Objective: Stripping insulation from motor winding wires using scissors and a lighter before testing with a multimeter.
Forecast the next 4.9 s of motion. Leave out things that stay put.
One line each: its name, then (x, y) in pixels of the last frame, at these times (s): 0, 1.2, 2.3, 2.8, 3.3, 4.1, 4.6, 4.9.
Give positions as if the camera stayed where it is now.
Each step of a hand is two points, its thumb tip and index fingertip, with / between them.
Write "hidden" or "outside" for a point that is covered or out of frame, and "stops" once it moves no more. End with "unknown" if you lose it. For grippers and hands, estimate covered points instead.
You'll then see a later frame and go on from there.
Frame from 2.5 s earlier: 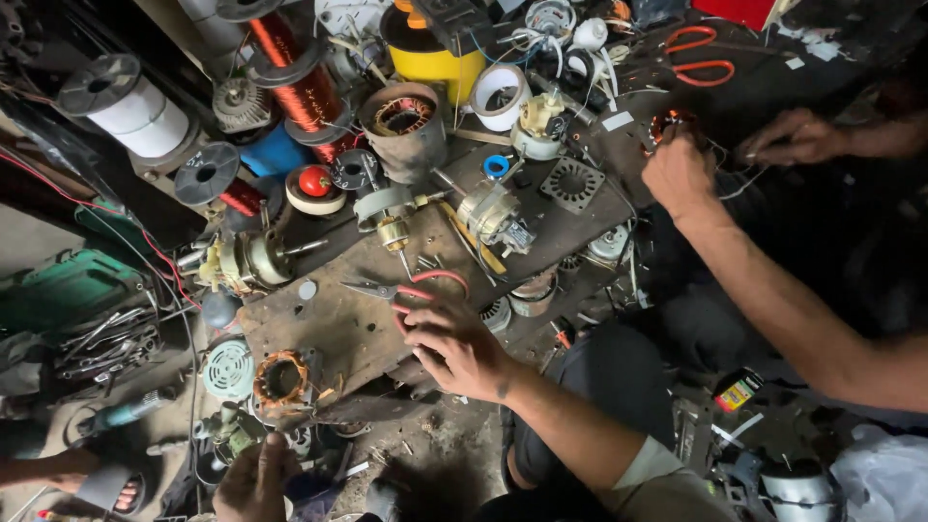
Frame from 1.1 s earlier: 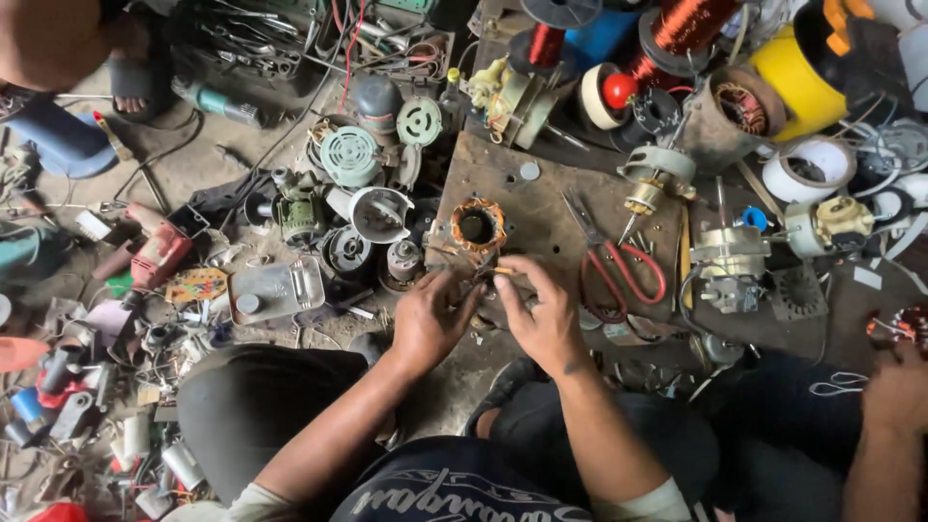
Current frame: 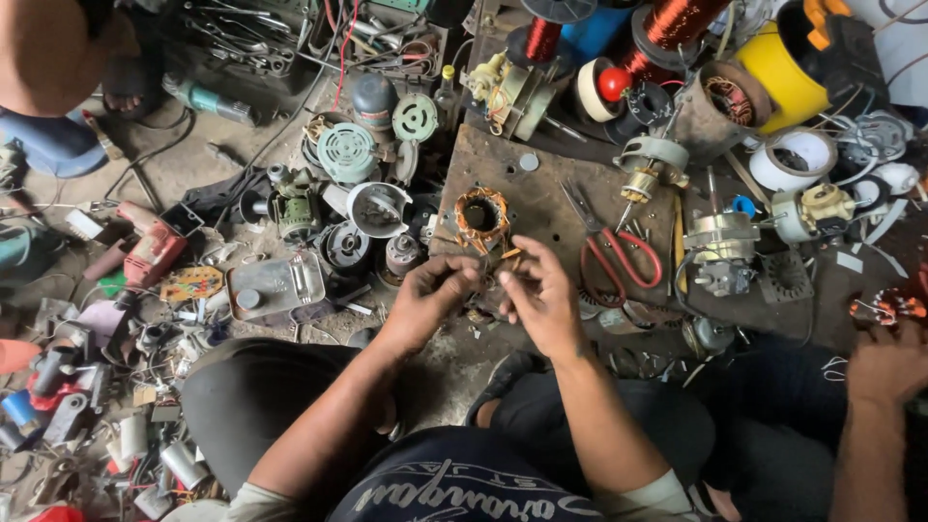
left hand: (472, 271)/(473, 269) (465, 257)/(468, 257) (398, 186)/(415, 167) (406, 180)/(423, 165) (403, 228)/(414, 212) (462, 217)/(476, 200) (396, 200)/(420, 193) (422, 195)/(439, 183)
right hand: (508, 277)/(516, 239) (568, 232)/(569, 214) (767, 70)/(770, 77) outside outside outside outside outside

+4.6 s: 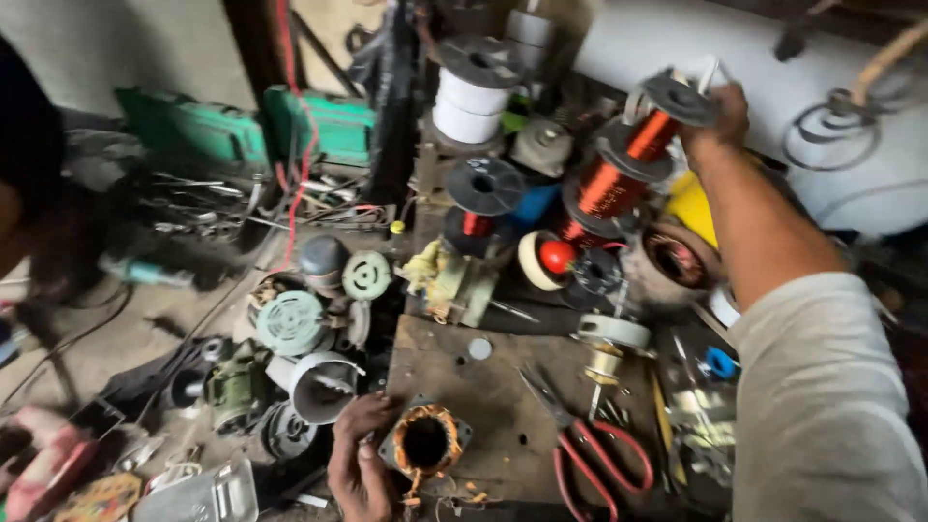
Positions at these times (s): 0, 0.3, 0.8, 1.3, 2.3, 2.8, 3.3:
silver fan motor with shaft and white leads: (689, 90) (815, 155) (834, 379) outside outside outside outside
left hand: (370, 444)/(395, 425) (397, 430)/(416, 410) (404, 432)/(411, 403) outside outside outside outside/(374, 511)
right hand: (712, 85)/(702, 92) (849, 152)/(896, 141) (901, 442)/outside outside outside outside outside

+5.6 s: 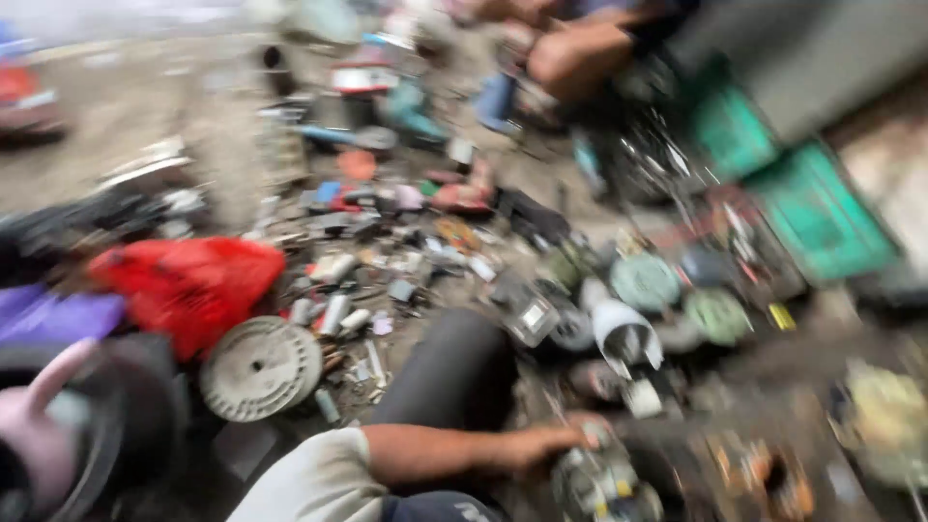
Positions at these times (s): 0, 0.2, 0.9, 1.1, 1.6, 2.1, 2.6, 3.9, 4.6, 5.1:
silver fan motor with shaft and white leads: (599, 481) (610, 459) (628, 453) (623, 457) (620, 458) (621, 458) (620, 458) hidden (556, 494) (632, 478)
left hand: (582, 437)/(605, 426) (586, 424)/(610, 408) (605, 415)/(620, 406) (599, 415)/(614, 406) (596, 415)/(611, 406) (594, 422)/(612, 411) (594, 420)/(612, 410) (516, 458)/(515, 440) (594, 512)/(566, 476) (707, 478)/(720, 482)
right hand: (734, 467)/(736, 454) (777, 511)/(776, 497) (786, 500)/(786, 488) (785, 494)/(779, 482) (776, 490)/(775, 482) (772, 496)/(776, 485) (788, 498)/(785, 481) (756, 495)/(756, 488) (738, 504)/(741, 495) (746, 503)/(749, 495)

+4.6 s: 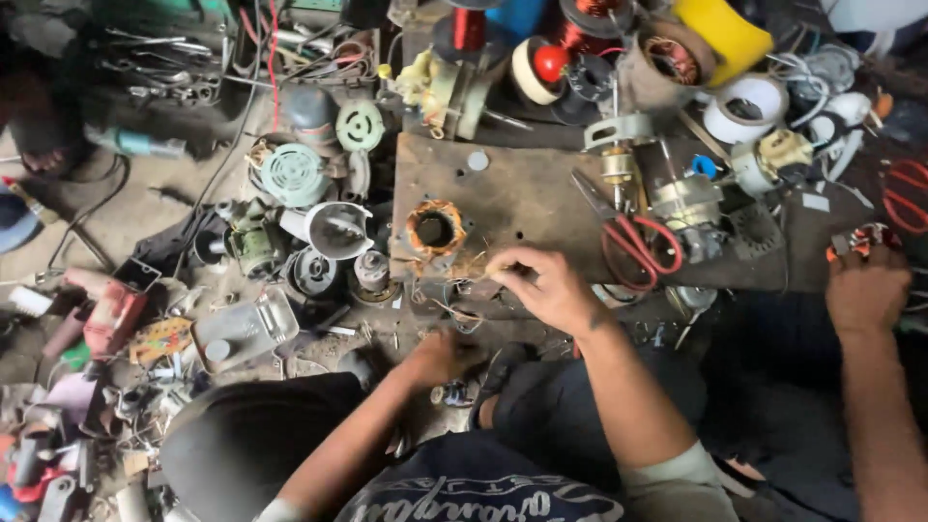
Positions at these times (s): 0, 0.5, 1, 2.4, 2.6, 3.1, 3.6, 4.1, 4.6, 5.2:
silver fan motor with shaft and white leads: (457, 387) (436, 364) stops
left hand: (491, 355)/(460, 357) (468, 288)/(479, 278) (472, 286)/(475, 290) (462, 384)/(479, 367) (406, 306)/(407, 298) (408, 266)/(403, 259) (447, 238)/(447, 230) (447, 241)/(451, 238) (439, 238)/(444, 233) (437, 248)/(426, 239)
right hand: (497, 278)/(492, 271) (500, 271)/(496, 264) (507, 271)/(502, 267) (496, 281)/(489, 265) (488, 270)/(486, 261) (442, 201)/(444, 189) (467, 215)/(457, 208) (459, 231)/(468, 240) (503, 309)/(488, 306) (462, 221)/(461, 226)

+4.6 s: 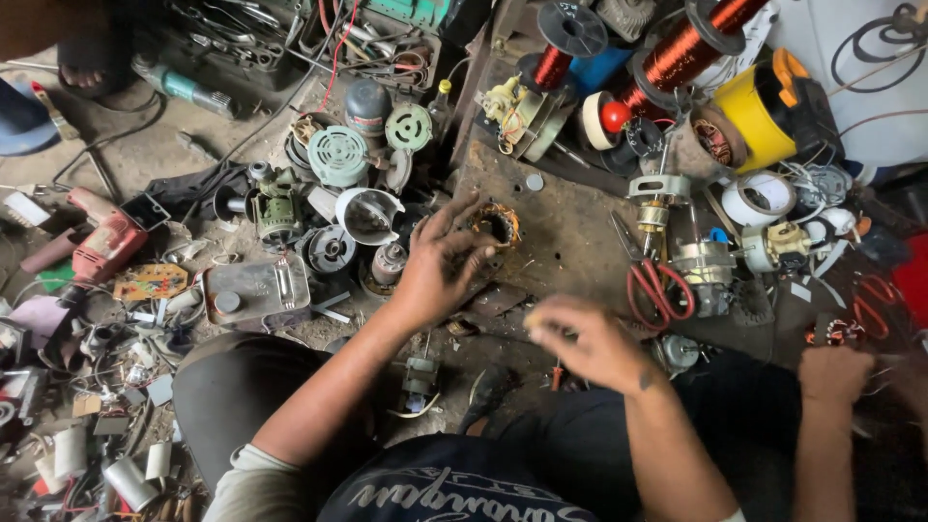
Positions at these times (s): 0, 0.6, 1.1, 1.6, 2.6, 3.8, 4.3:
square stator with copper windings: (494, 229) (497, 231) (492, 233) (491, 233) (492, 232) (562, 242) (562, 242)
left hand: (494, 254)/(497, 251) (491, 262)/(482, 253) (477, 247)/(472, 246) (468, 244)/(460, 246) (454, 226)/(457, 227) (477, 216)/(478, 214) (564, 168)/(582, 133)
right hand: (538, 332)/(524, 326) (521, 243)/(515, 247) (504, 249)/(502, 232) (500, 242)/(501, 241) (527, 235)/(521, 232) (626, 272)/(621, 251) (569, 259)/(574, 233)

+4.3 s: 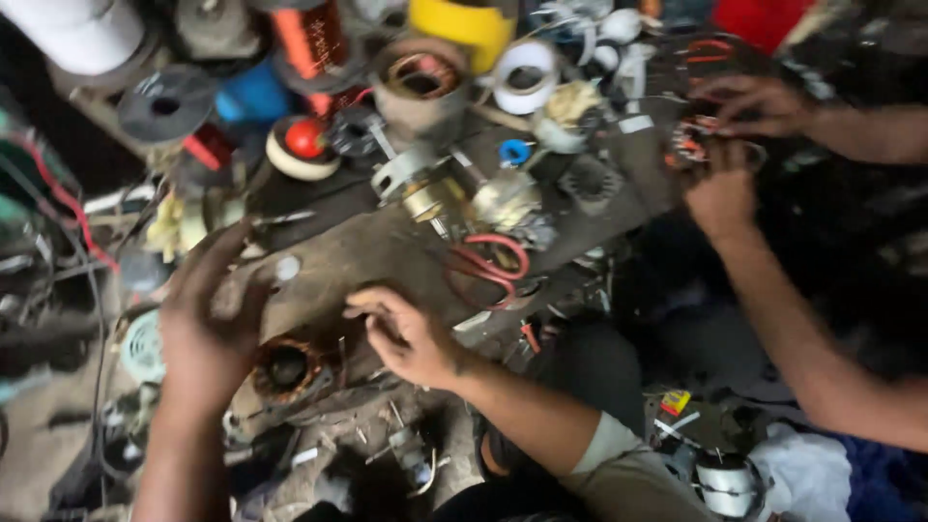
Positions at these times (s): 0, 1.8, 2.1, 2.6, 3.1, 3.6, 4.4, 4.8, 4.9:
square stator with copper windings: (290, 371) (253, 387) (262, 384) (249, 392) (252, 389) (254, 388) (251, 385) (273, 376) (276, 375)
dark lighter: hidden (425, 327) (348, 346) (376, 396) (368, 366) (367, 370) (414, 273) (400, 280) (400, 280)
left hand: (264, 276)/(243, 236) (310, 386)/(317, 378) (319, 387)/(320, 377) (306, 390)/(308, 380) (306, 386)/(310, 376) (306, 383)/(310, 373) (305, 382)/(306, 371) (281, 365)/(254, 337) (283, 363)/(267, 338)
right hand: (372, 326)/(354, 302) (419, 339)/(410, 316) (330, 369)/(337, 358) (378, 350)/(380, 413) (367, 338)/(377, 388) (363, 337)/(375, 390) (398, 299)/(407, 282) (450, 211)/(451, 190) (499, 112)/(507, 87)

